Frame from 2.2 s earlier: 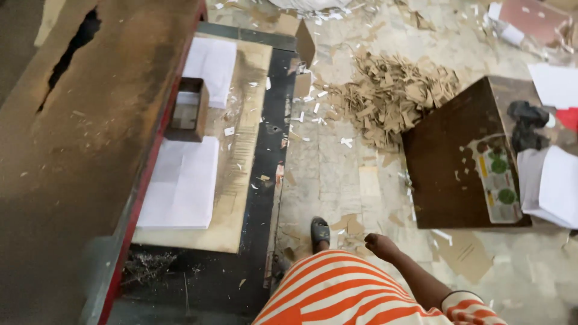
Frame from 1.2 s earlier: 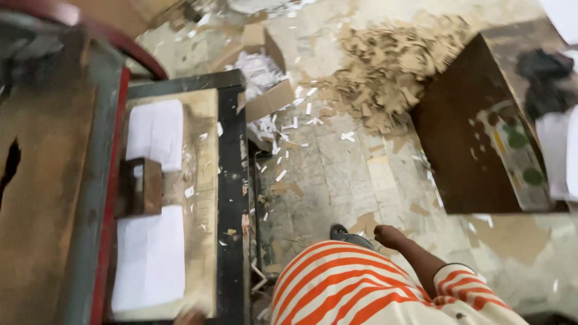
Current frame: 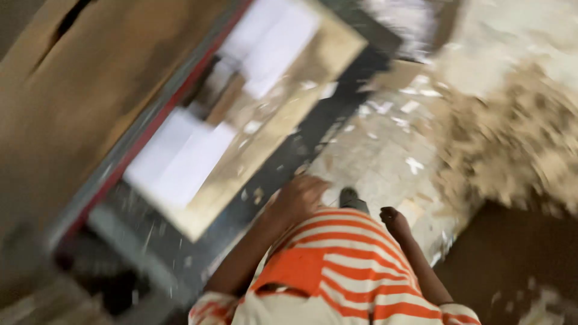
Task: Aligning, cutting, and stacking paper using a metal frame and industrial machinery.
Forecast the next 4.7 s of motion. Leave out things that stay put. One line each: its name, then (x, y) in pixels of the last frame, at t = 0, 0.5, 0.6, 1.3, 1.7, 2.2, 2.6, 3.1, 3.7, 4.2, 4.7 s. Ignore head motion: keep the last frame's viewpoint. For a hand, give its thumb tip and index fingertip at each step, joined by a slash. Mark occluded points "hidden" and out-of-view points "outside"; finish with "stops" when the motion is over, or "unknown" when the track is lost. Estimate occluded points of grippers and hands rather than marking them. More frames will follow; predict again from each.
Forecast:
black sliding press tray with cream cutting board: (253, 122) (253, 122) (253, 122) (172, 56) (175, 61) (186, 89) (190, 97) (197, 93) (154, 94) (137, 71) (150, 56)
metal press lever: hidden hidden hidden hidden (87, 225) (87, 225) (110, 261) (74, 288) (60, 274) (49, 257) hidden
left hand: (319, 194)/(328, 185) (254, 196)/(253, 189) (237, 199)/(236, 193) (160, 190)/(163, 182) (164, 185)/(168, 180) (159, 186)/(182, 185) (103, 236)/(99, 237) (63, 278)/(64, 289) (51, 258)/(49, 263) (131, 198)/(131, 195) (171, 158)/(169, 158)
right hand: (381, 213)/(382, 209) (344, 148)/(340, 144) (323, 128)/(320, 125) (284, 93)/(284, 98) (288, 84)/(290, 92) (277, 90)/(280, 98) (272, 92)/(277, 100) (279, 84)/(282, 93) (227, 83)/(232, 91) (212, 66)/(220, 73) (222, 60)/(225, 67)

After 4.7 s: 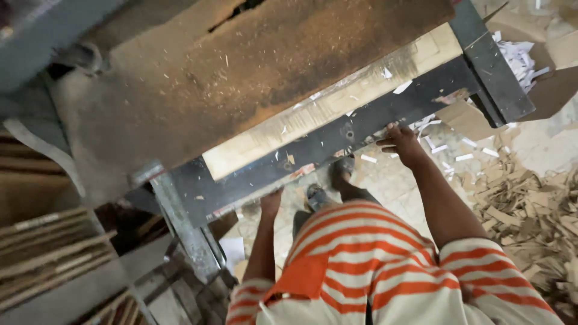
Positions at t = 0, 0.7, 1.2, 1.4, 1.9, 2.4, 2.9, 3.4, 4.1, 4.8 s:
rectangular metal cutting frame: (392, 128) (392, 128) (392, 128) (392, 128) (392, 128) (392, 128) (360, 92) (344, 102) (346, 96) (349, 99)
stack of white paper: (458, 133) (458, 133) (458, 133) (458, 133) (458, 133) (458, 133) (458, 133) (458, 133) (422, 73) (432, 72)
black sliding press tray with cream cutting board: (339, 117) (373, 104) (352, 81) (353, 74) (385, 64) (339, 69) (374, 91) stops
left hand: (282, 184)/(279, 180) (303, 157)/(298, 148) (295, 170)/(292, 164) (299, 168)/(295, 167) (315, 171)/(313, 166) (319, 193)/(319, 190) (311, 114)/(306, 92) (328, 112)/(319, 87) (337, 115)/(331, 96) (336, 116)/(331, 98)
right hand: (391, 123)/(388, 126) (396, 135)/(396, 128) (380, 114)/(381, 101) (384, 123)/(385, 110) (408, 154)/(409, 143) (398, 170)/(399, 170) (400, 186)/(400, 179) (402, 106)/(401, 105) (414, 95)/(409, 98) (412, 84)/(407, 90)

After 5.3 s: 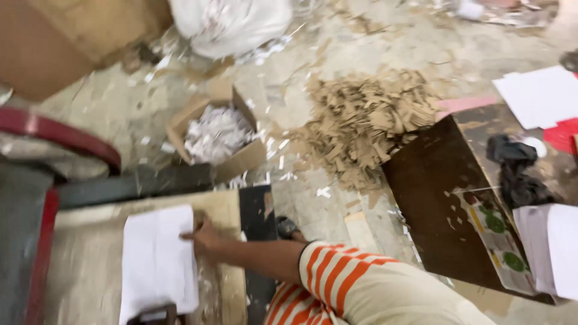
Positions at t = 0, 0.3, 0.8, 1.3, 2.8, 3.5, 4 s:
rectangular metal cutting frame: (155, 318) outside outside outside outside stops
stack of white paper: (160, 264) (175, 245) outside outside (442, 164) (490, 141) (486, 144)
right hand: (177, 235)/(193, 218) (175, 233)/(182, 241) (135, 267)/(140, 250) (118, 227)/(119, 203) (386, 181)/(387, 174) (465, 173)/(474, 179) (463, 179)/(460, 183)

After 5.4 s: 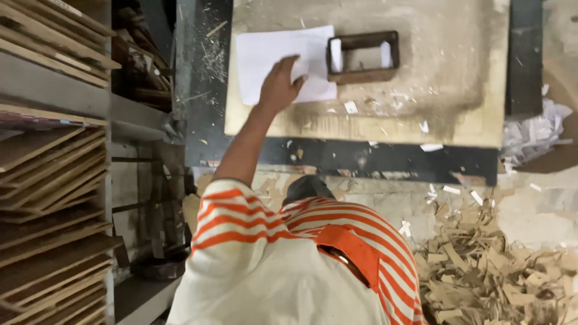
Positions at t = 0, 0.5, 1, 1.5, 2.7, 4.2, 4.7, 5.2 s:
stack of white paper: (284, 65) (277, 73) (264, 92) (205, 116) (318, 122) (320, 106) (316, 109) (412, 166)
left hand: (304, 78)/(298, 57) (292, 47)/(274, 40) (278, 65)/(254, 67) (212, 95)/(187, 95) (324, 136)/(308, 118) (276, 125)/(267, 110) (266, 129)/(262, 120) (362, 157)/(364, 143)

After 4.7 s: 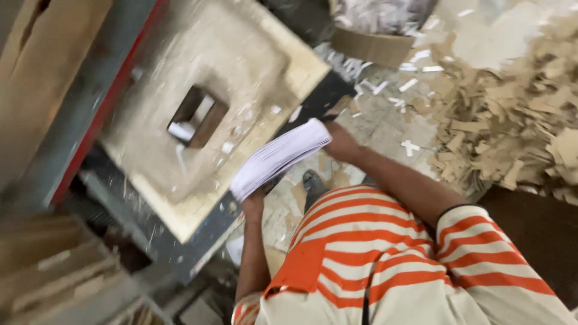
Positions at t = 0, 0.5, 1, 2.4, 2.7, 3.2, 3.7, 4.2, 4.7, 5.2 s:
stack of white paper: (280, 159) (386, 163) (546, 230) outside outside outside outside outside stops
left hand: (260, 189)/(254, 183) (341, 174)/(338, 160) (482, 211)/(480, 201) outside outside (564, 256)/(551, 248) (554, 260)/(541, 252) (533, 256)/(520, 249) (488, 249)/(478, 241) (449, 241)/(444, 237)
right hand: (319, 146)/(313, 138) (427, 193)/(430, 179) (561, 278)/(568, 275) outside outside outside outside outside outside (576, 291)/outside

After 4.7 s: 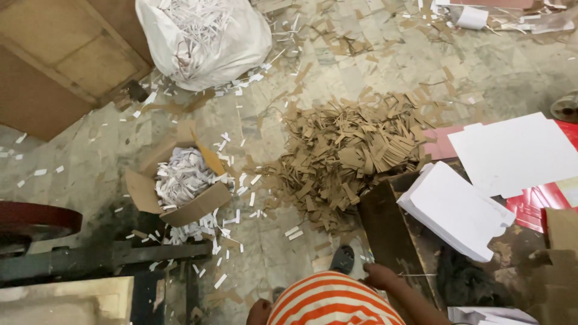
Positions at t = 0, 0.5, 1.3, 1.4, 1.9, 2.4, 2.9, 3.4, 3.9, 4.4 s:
left hand: (274, 300)/(269, 298) (247, 324)/(246, 323) outside outside outside outside outside outside outside outside
right hand: (363, 282)/(367, 273) (337, 271)/(343, 266) (239, 266)/(240, 257) (210, 274)/(211, 268) outside outside outside outside outside outside

